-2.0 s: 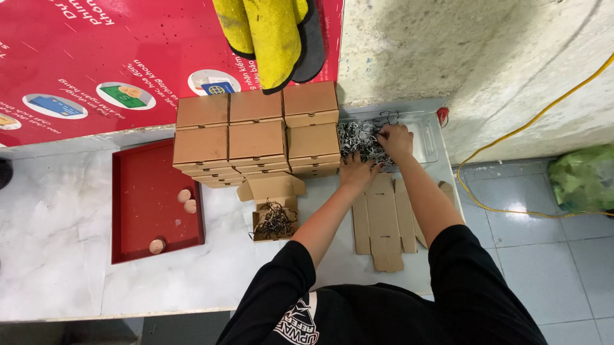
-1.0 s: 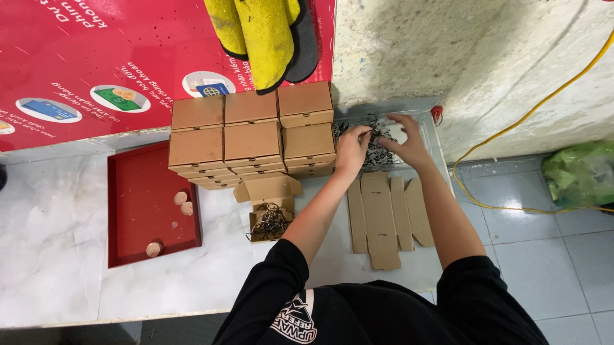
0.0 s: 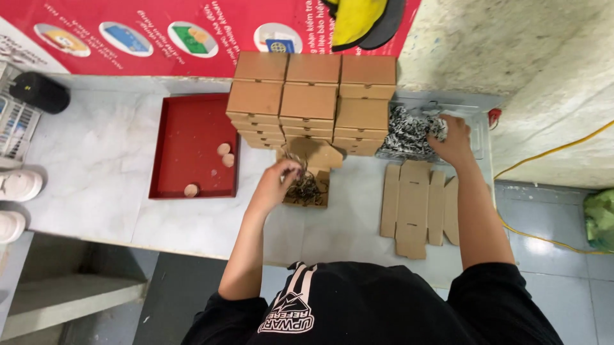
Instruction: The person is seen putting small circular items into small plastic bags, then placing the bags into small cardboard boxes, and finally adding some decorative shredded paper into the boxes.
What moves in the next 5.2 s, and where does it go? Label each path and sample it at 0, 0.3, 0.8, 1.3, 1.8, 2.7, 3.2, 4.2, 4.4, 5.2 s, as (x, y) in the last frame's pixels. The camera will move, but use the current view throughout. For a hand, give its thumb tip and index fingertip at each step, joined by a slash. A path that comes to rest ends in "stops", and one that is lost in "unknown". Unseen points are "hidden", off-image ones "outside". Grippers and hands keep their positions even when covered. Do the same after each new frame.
small clear plastic bag: hidden hidden hidden hidden hidden hidden hidden (371, 158) (322, 179) (243, 183)
tuft of shredded paper: (300, 171) (309, 188) (307, 188) (310, 191) (306, 185) (315, 190) stops
left hand: (296, 174)/(298, 169) (308, 193)/(311, 188) (285, 197)/(280, 185) (292, 190)/(291, 179) (319, 205)/(312, 191) (312, 194)/(311, 188) (312, 194)/(311, 185) (319, 179)/(322, 165) (310, 169)/(319, 163) (237, 185)/(235, 177)
right hand: (429, 138)/(441, 115) (370, 166)/(374, 151) (317, 197)/(311, 183) (325, 191)/(319, 183) (323, 198)/(319, 194) (433, 117)/(431, 110) (440, 144)/(447, 135) (385, 168)/(384, 167) (339, 190)/(338, 189) (251, 184)/(250, 180)

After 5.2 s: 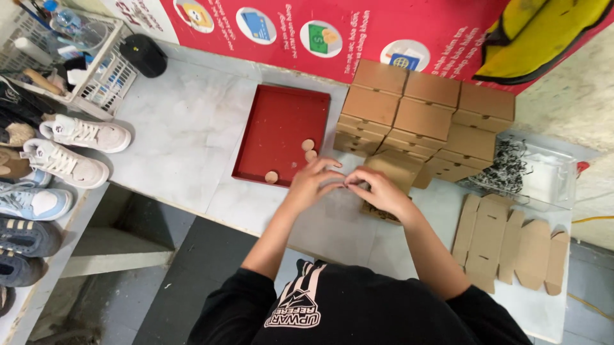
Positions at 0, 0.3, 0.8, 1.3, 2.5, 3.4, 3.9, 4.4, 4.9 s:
small cardboard box: (386, 199) (386, 199) (386, 199) (386, 199) (386, 199) (386, 199) (386, 199) (427, 220) (470, 200)
small round pinkish disc: (272, 176) (272, 177) (273, 177) (274, 177) (448, 202) (416, 199) (394, 204) (430, 226) (481, 210)
small clear plastic bag: (344, 185) (315, 192) (298, 186) (269, 152) (450, 217) (412, 195) (395, 200) (425, 219) (471, 199)
left hand: (340, 187)/(342, 178) (308, 175)/(308, 169) (284, 166)/(288, 163) (256, 151)/(255, 148) (433, 223)/(437, 219) (392, 191)/(392, 189) (376, 200)/(366, 184) (399, 209)/(398, 193) (455, 231)/(449, 165)
right hand: (350, 187)/(349, 184) (319, 175)/(319, 171) (301, 174)/(302, 163) (279, 187)/(269, 177) (458, 203)/(446, 190) (435, 207)/(429, 206) (406, 209)/(418, 205) (461, 220)/(453, 208) (526, 191)/(516, 191)

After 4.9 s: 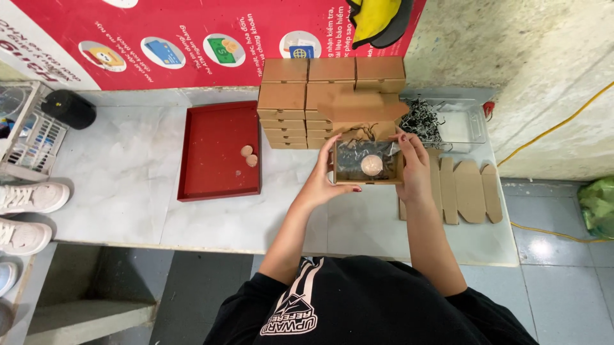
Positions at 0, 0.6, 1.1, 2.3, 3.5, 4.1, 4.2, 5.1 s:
small cardboard box: (367, 160) (357, 147) (357, 145) (376, 100) (388, 97) stops
foldable cardboard box blank: (444, 189) (444, 189) (444, 189) (444, 189) (437, 193) (465, 180) (481, 168) (402, 155)
small round pinkish disc: (371, 165) (359, 154) hidden hidden hidden hidden hidden hidden
small clear plastic bag: (366, 159) (354, 148) hidden hidden hidden hidden hidden hidden
left hand: (360, 191)/(338, 134) (347, 168)/(321, 128) (343, 162)/(327, 131) (293, 115)/(268, 96) (403, 194)/(399, 180) (418, 180)/(414, 177) (435, 177)/(435, 160) (347, 177)/(342, 171)
right hand: (405, 139)/(399, 142) (401, 143)/(390, 126) (404, 145)/(388, 129) (383, 122)/(392, 98) (401, 191)/(414, 183) (461, 185)/(461, 181) (480, 183)/(483, 179) (409, 186)/(403, 185)

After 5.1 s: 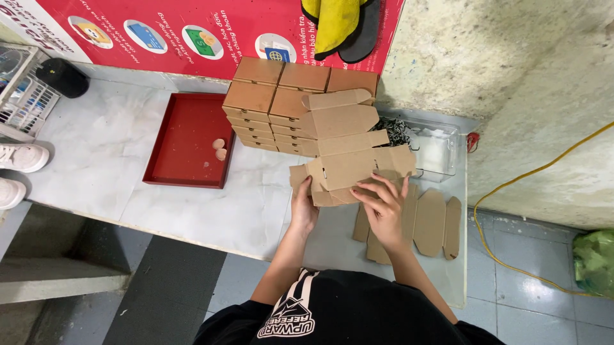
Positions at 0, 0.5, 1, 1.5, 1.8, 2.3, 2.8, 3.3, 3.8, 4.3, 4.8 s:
foldable cardboard box blank: (349, 165) (353, 166) (346, 168) (342, 170) (345, 172) (350, 169) (353, 174) (369, 167) (361, 171) (359, 175) (352, 185)
left hand: (306, 179)/(308, 172) (304, 190)/(300, 158) (337, 194)/(302, 142) (330, 186)/(290, 147) (343, 196)/(302, 147) (343, 192)/(311, 151) (350, 201)/(329, 157) (334, 186)/(286, 147) (335, 187)/(326, 147) (357, 204)/(331, 152) (335, 178)/(330, 166)
right hand: (359, 198)/(351, 196) (359, 195)/(353, 191) (356, 191)/(364, 178) (371, 189)/(388, 140) (373, 165)/(377, 152) (434, 159)/(436, 152) (384, 174)/(395, 150) (395, 174)/(405, 151) (389, 179)/(400, 155) (379, 183)/(391, 155) (374, 181)/(379, 162)

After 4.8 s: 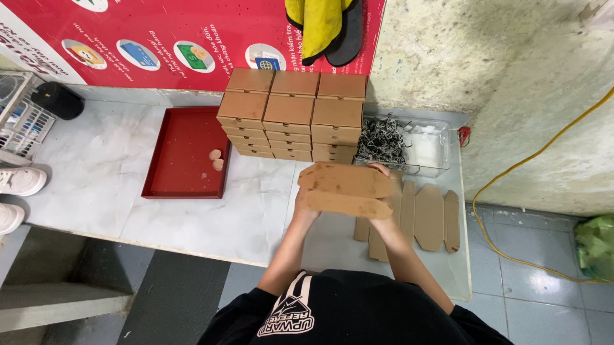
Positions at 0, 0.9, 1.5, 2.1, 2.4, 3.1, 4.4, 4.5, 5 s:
foldable cardboard box blank: (345, 190) (307, 189) stops
clump of black-and-white shredded paper: hidden hidden (395, 127) (402, 125) (391, 130) (393, 123) (320, 185) (316, 186) (310, 195)
left hand: (329, 184)/(323, 173) (289, 195)/(272, 192) (376, 166)/(385, 153) (390, 134)/(393, 122) (390, 124)/(391, 116) (382, 122)/(384, 115) (317, 188)/(320, 182) (314, 188)/(315, 182) (306, 202)/(303, 186)
right hand: (367, 184)/(371, 165) (385, 145)/(384, 133) (402, 129)/(404, 124) (401, 131)/(402, 118) (392, 143)/(392, 135) (403, 146)/(407, 112) (323, 199)/(312, 170) (321, 194)/(315, 182) (316, 193)/(311, 188)

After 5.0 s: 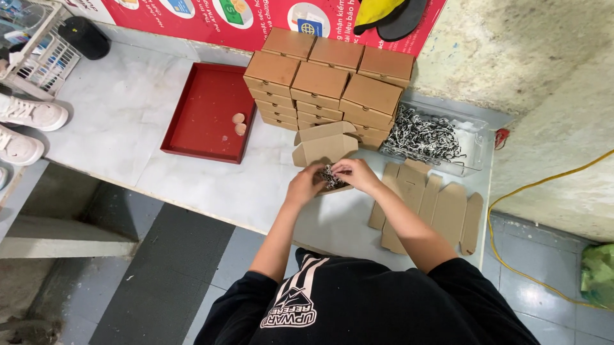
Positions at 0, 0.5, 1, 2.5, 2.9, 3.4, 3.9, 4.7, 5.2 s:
small clear plastic bag: hidden hidden hidden (455, 140) (467, 118) (380, 178) (390, 170) (382, 169) (376, 178)
left hand: (325, 184)/(324, 166) (335, 195)/(327, 179) (347, 193)/(333, 177) (377, 118)/(382, 96) (386, 137)/(384, 118) (379, 152)/(386, 154) (376, 162)/(377, 151) (371, 176)/(375, 172) (372, 189)/(374, 177)
right hand: (336, 176)/(332, 170) (350, 181)/(336, 182) (386, 156)/(383, 146) (456, 141)/(457, 145) (471, 135)/(470, 133) (394, 179)/(392, 183) (400, 177)/(403, 171) (394, 181)/(406, 162) (386, 193)/(388, 187)

